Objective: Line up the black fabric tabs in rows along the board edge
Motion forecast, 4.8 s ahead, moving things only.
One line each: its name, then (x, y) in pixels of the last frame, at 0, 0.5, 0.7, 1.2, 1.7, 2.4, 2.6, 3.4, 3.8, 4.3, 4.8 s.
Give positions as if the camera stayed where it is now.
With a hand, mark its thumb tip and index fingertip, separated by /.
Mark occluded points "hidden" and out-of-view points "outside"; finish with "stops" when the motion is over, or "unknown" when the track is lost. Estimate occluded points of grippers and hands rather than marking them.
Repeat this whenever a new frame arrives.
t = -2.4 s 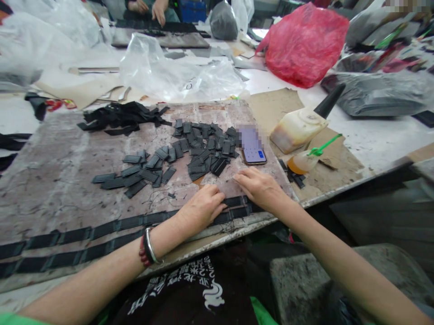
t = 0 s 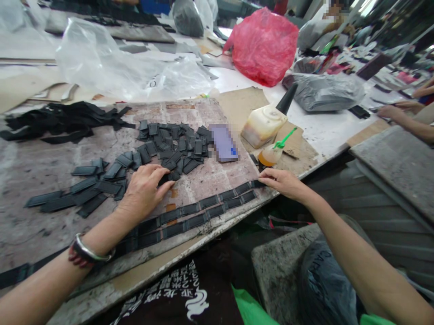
black fabric tab: (165, 179) (181, 184) (177, 187) (119, 196) outside outside outside outside hidden hidden hidden
black fabric tab: hidden hidden hidden hidden hidden hidden hidden hidden (72, 197) (71, 195) outside
black fabric tab: hidden hidden hidden hidden hidden hidden hidden hidden hidden (46, 186) (11, 194)
left hand: (172, 180)/(170, 174) (187, 187)/(184, 179) (182, 189)/(181, 182) (135, 196)/(134, 186) outside outside outside outside (51, 208)/(57, 200) (44, 194)/(56, 196) outside
right hand: (260, 179)/(259, 182) (258, 178)/(257, 180) (257, 179)/(256, 179) (255, 181)/(253, 180) (185, 189)/(183, 184) outside outside outside/(12, 206) (94, 197)/(99, 191) (47, 195)/(68, 191) outside/(37, 206)

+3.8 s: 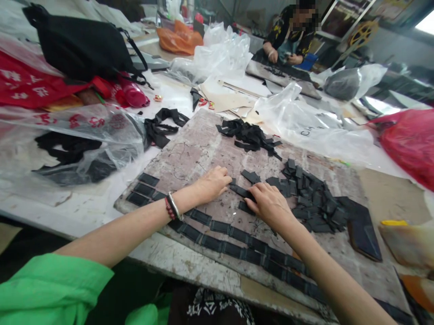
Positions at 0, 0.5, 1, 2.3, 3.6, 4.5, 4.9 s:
black fabric tab: (238, 190) (236, 187) (207, 173) (175, 189) hidden hidden hidden
black fabric tab: hidden (244, 180) (233, 175) (181, 169) (173, 187) hidden hidden
black fabric tab: hidden hidden hidden hidden (227, 196) (209, 196) (201, 195)
black fabric tab: hidden hidden hidden hidden (231, 185) (232, 197) (219, 199)
left hand: (226, 188)/(228, 184) (228, 177)/(227, 180) (204, 169)/(204, 173) (169, 191)/(172, 186) (166, 191)/(170, 190) (207, 192)/(205, 195) (199, 197)/(196, 192)
right hand: (247, 199)/(248, 195) (245, 188)/(249, 190) (229, 179)/(232, 187) (184, 173)/(183, 176) (229, 186)/(232, 185) (238, 199)/(235, 196) (223, 199)/(222, 198)

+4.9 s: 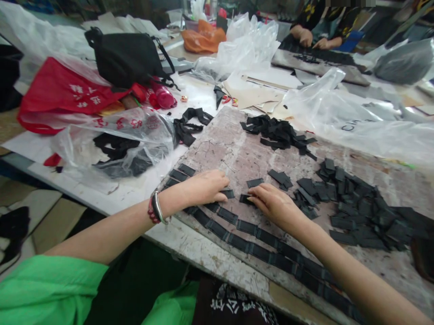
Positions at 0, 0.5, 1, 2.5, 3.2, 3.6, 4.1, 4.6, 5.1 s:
black fabric tab: (227, 193) (220, 194) (213, 191) hidden hidden hidden hidden hidden hidden
black fabric tab: (245, 199) (244, 200) (232, 198) hidden hidden hidden hidden hidden hidden
black fabric tab: (255, 182) (255, 182) (255, 182) (273, 190) (248, 210) (248, 209) (247, 208) hidden hidden
black fabric tab: hidden hidden hidden (279, 212) (281, 226) (277, 224) (272, 222) stops
left hand: (226, 195)/(222, 190) (212, 193)/(210, 194) (200, 187)/(205, 180) (272, 214)/(272, 207) (246, 213)/(246, 207) (247, 213)/(246, 206) (248, 213)/(247, 205) (284, 217)/(283, 208) (285, 209)/(285, 203)
right hand: (250, 199)/(248, 198) (246, 204)/(243, 199) (233, 202)/(231, 198) (279, 196)/(275, 190) (297, 241)/(293, 233) (293, 237)/(290, 232) (299, 229)/(293, 222) (310, 214)/(309, 211) (307, 234)/(300, 234)

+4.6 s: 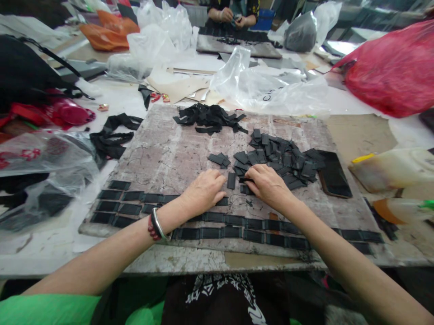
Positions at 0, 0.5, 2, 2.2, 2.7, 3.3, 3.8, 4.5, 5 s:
black fabric tab: (231, 181) (230, 176) (230, 178) (232, 173) (227, 173) (248, 197) (261, 201) (250, 206) (230, 202)
black fabric tab: (245, 189) (247, 187) (260, 192) (264, 197) (253, 205) (264, 204) (267, 206) (270, 208) (249, 206)
black fabric tab: hidden hidden (266, 193) (266, 193) (266, 193) (266, 193) (291, 193) hidden hidden
left hand: (225, 193)/(224, 185) (226, 186)/(226, 180) (232, 186)/(229, 177) (232, 181)/(227, 174) (222, 175)/(222, 178) (241, 194)/(240, 197) (252, 199)/(252, 203) (243, 209)/(243, 201) (226, 206)/(226, 199)
right hand: (247, 181)/(246, 179) (244, 199)/(242, 201) (264, 197)/(262, 190) (280, 194)/(275, 188) (255, 211)/(251, 203) (267, 206)/(260, 201) (272, 202)/(266, 193) (277, 206)/(275, 206) (258, 208)/(255, 203)

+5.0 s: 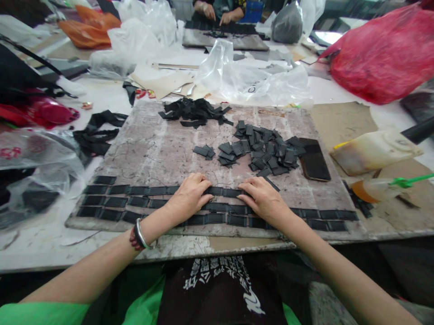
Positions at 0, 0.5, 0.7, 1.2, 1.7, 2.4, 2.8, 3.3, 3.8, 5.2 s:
black fabric tab: (214, 190) (212, 192) (212, 192) (210, 191) (197, 193) stops
left hand: (210, 195)/(211, 189) (198, 192)/(200, 183) (178, 185)/(183, 178) (188, 193)/(194, 188) (155, 187)/(163, 180) (135, 192)/(146, 187) (137, 194)/(146, 189) (135, 198)/(144, 193) (99, 201)/(114, 192) (149, 198)/(151, 191)
right hand: (241, 195)/(239, 190) (245, 192)/(242, 189) (253, 191)/(250, 186) (216, 192)/(214, 189) (210, 190)/(207, 188) (167, 195)/(169, 191) (165, 197)/(166, 194) (162, 200)/(163, 198) (177, 189)/(179, 187) (204, 193)/(203, 192)

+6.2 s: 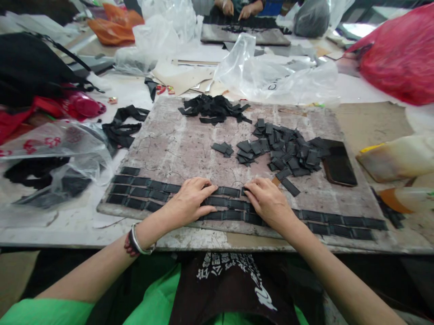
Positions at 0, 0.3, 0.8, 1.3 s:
left hand: (212, 208)/(216, 189) (198, 205)/(201, 192) (199, 204)/(204, 194) (214, 195)/(216, 186)
right hand: (248, 192)/(245, 190) (248, 194)/(244, 191) (245, 193)/(240, 192) (239, 194)/(235, 192)

